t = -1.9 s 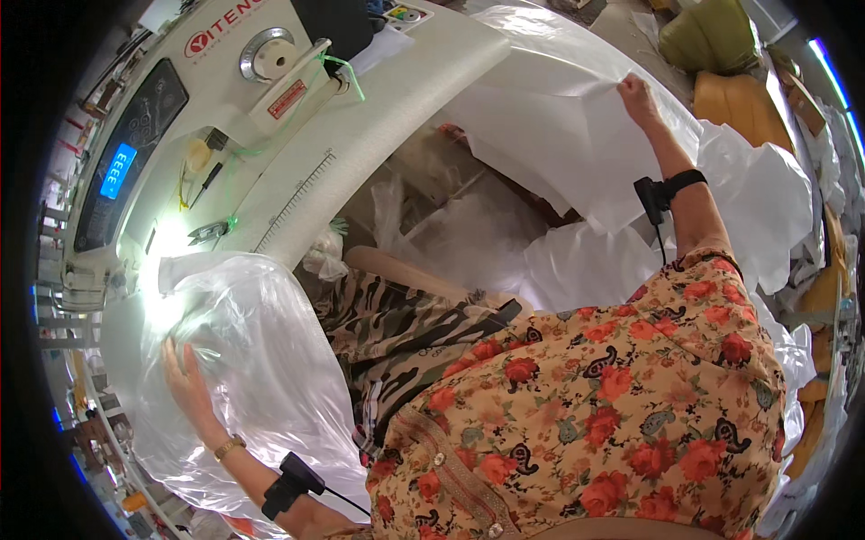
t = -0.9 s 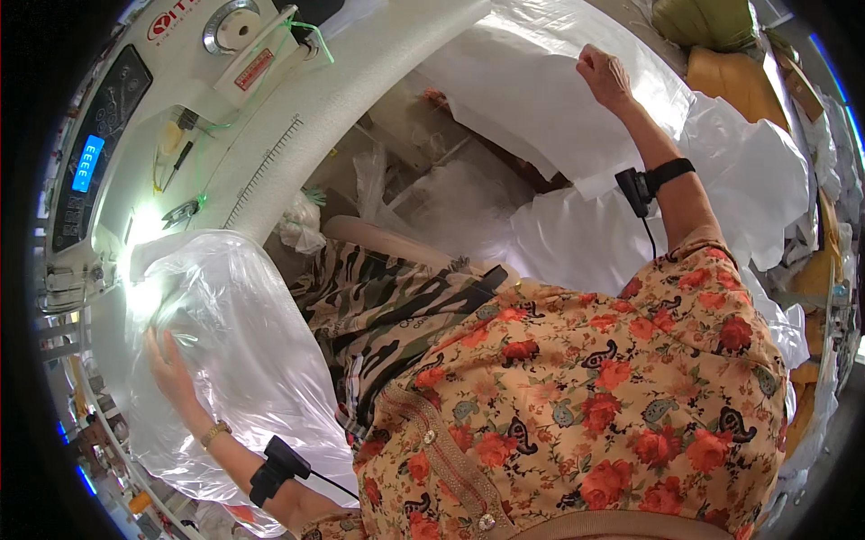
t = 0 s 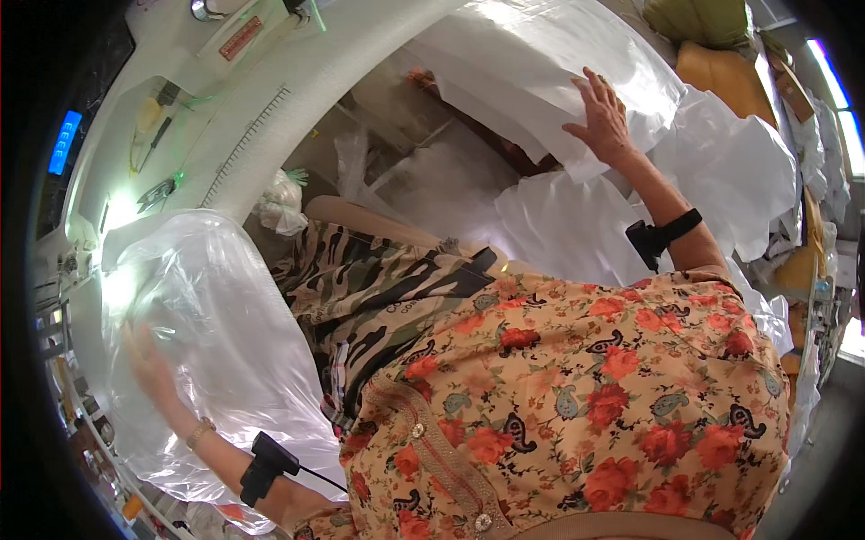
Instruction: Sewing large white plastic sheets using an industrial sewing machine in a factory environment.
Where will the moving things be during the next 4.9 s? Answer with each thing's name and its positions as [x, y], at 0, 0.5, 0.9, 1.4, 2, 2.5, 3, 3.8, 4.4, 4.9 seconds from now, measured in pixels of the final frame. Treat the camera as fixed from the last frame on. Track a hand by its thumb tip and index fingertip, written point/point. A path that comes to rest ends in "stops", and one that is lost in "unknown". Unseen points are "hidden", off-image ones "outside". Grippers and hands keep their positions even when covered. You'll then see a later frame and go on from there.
white woven plastic sack: [547, 67] [547, 67] [547, 67] [547, 67] [555, 85] [560, 88] [559, 88] [566, 84] [571, 65] [539, 53]
right hand: [569, 125]/[573, 80] [598, 145]/[594, 106] [606, 161]/[599, 119] [616, 172]/[646, 141] [623, 161]/[635, 162] [624, 169]/[623, 173] [628, 167]/[629, 176] [675, 81]/[679, 90] [575, 158]/[585, 156] [562, 189]/[574, 192]

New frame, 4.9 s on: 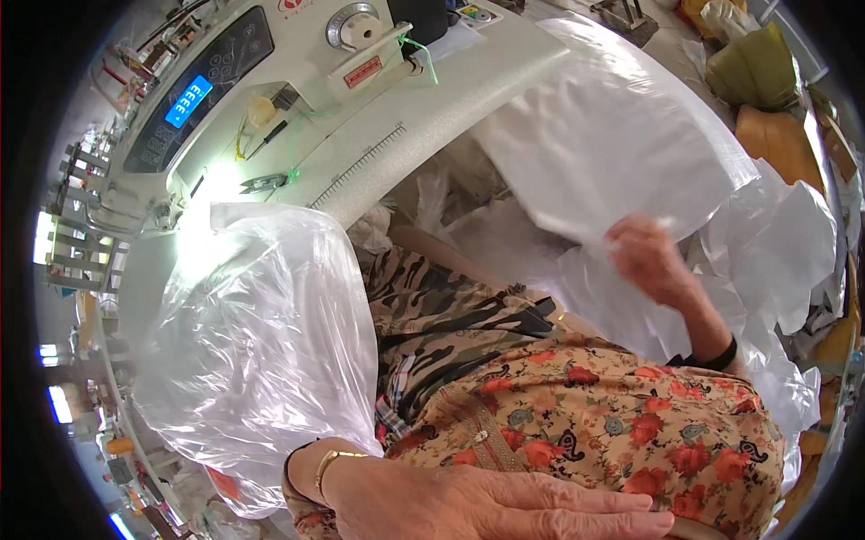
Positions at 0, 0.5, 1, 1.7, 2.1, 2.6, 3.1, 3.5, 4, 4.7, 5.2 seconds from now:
white woven plastic sack: [608, 142] [590, 191] [566, 209] [548, 212] [414, 277] [317, 363] [286, 355] [288, 350] [279, 359] [301, 331] [205, 389]
white plastic sheet: hidden hidden hidden hidden [670, 204] [655, 263] [634, 187] [632, 136] [635, 171] stops
left hand: outside [457, 225]/[481, 260] [461, 247]/[456, 261] [363, 217]/[364, 238] [145, 336]/[140, 329] [166, 392]/[154, 382] [181, 426]/[165, 420] [202, 451]/[184, 447] [224, 454]/[198, 452] [295, 539]/outside outside
right hand: [619, 250]/[629, 253] [556, 348]/[572, 337] [564, 277]/[548, 284] [692, 123]/[677, 122] [732, 139]/[725, 138] [684, 139]/[688, 134] [643, 149]/[652, 130] [642, 158]/[647, 131] [524, 225]/[490, 184] [274, 381]/[192, 381] [319, 278]/[299, 152]

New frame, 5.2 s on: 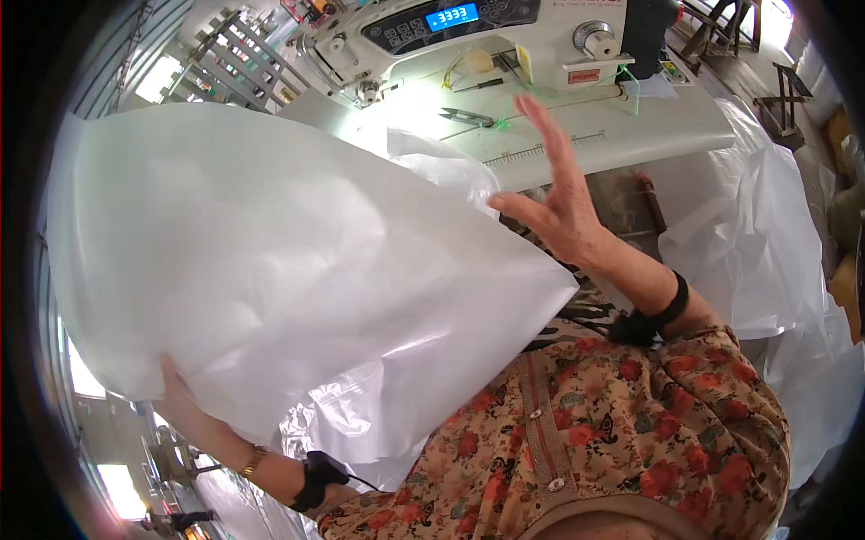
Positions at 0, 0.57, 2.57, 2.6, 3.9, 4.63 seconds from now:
white woven plastic sack: [291, 256] [294, 290] [314, 315] [306, 326] [374, 282] [376, 293]
clear plastic liner bag: [345, 412] [345, 412] [345, 412] [345, 412] [345, 412] [462, 213]
left hand: [163, 350]/[156, 352] [130, 341]/[133, 334] [161, 350]/[130, 339] [156, 369]/[124, 358] [382, 159]/[356, 171] [408, 144]/[397, 138]
right hand: [491, 202]/[527, 105] [480, 361]/[452, 315] [398, 200]/[422, 205] [395, 207]/[419, 211] [446, 158]/[434, 123] [429, 124]/[440, 135]

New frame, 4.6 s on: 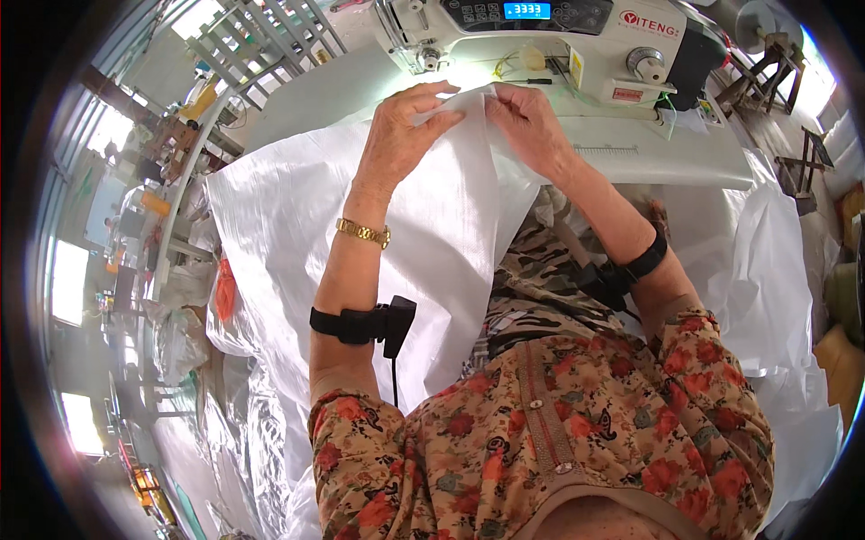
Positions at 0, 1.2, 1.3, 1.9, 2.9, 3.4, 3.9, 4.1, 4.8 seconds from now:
white woven plastic sack: [392, 256] [341, 266] [351, 258] [370, 228] [393, 241] [435, 233] [412, 244] [412, 256] [412, 241]
left hand: [460, 116]/[449, 108] [412, 96]/[401, 104] [400, 95]/[391, 104] [413, 59]/[393, 60] [429, 67]/[426, 79] [476, 88]/[471, 99] [481, 102]/[455, 123] [484, 104]/[444, 130] [486, 96]/[470, 111]
right hand: [484, 102]/[491, 116] [485, 79]/[482, 88] [484, 79]/[480, 88] [464, 63]/[466, 66] [499, 229]/[491, 220] [480, 107]/[476, 150] [494, 151]/[507, 103] [486, 163]/[499, 109] [492, 122]/[485, 137]

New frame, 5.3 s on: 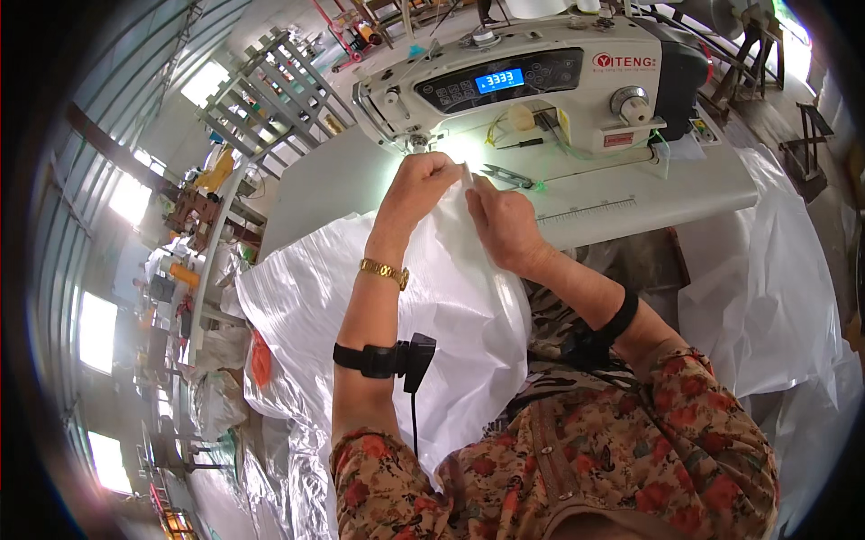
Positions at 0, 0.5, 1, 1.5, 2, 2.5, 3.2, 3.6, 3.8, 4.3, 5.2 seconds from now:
white woven plastic sack: [412, 304] [408, 306] [365, 302] [366, 306] [364, 305] [361, 293] [356, 300] [352, 298] [354, 302] [353, 299] [378, 324]
left hand: [458, 169]/[447, 187] [442, 182]/[430, 196] [443, 189]/[436, 190] [456, 205]/[446, 193] [443, 218]/[435, 197] [441, 212]/[434, 193] [438, 203]/[430, 203] [433, 209]/[431, 201] [432, 217]/[432, 207] [428, 203]/[428, 187] [381, 239]/[359, 216]
right hand: [473, 197]/[476, 184] [465, 220]/[461, 191] [458, 193]/[454, 191] [458, 198]/[458, 193] [444, 198]/[446, 192] [446, 195]/[457, 193] [435, 157]/[443, 147] [435, 155]/[442, 146] [435, 157]/[442, 147] [452, 160]/[443, 142] [462, 330]/[470, 335]

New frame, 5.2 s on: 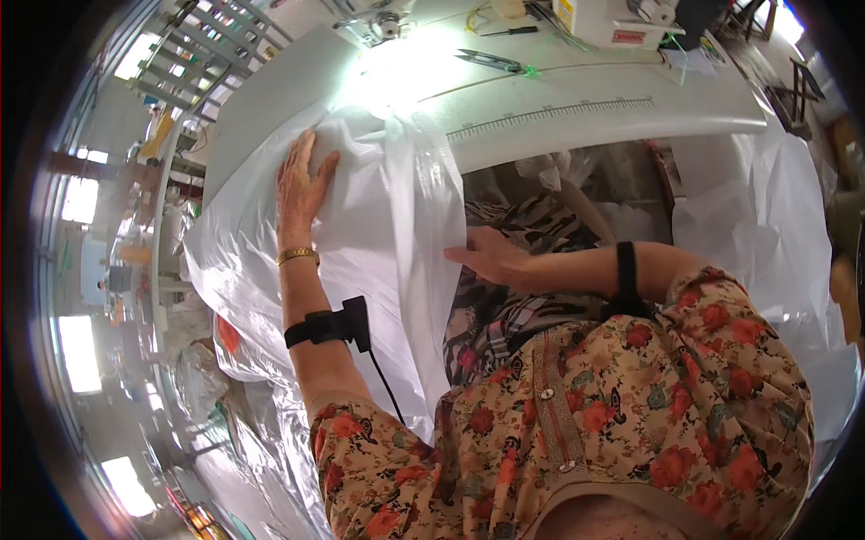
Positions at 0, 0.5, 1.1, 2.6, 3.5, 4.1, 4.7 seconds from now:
white woven plastic sack: [345, 256] [375, 249] [344, 278] [343, 288] [336, 229] [332, 275] [332, 286]
left hand: [338, 153]/[310, 132] [312, 187]/[298, 167] [413, 253]/[404, 245] [435, 251]/[435, 257] [371, 240]/[379, 249] [412, 245]/[420, 264] [438, 253]/[437, 254]
right hand: [447, 251]/[455, 256] [556, 245]/[548, 264] [472, 219]/[471, 219] [457, 279]/[474, 273] [392, 238]/[404, 252] [522, 181]/[529, 168] [467, 316]/[474, 303]

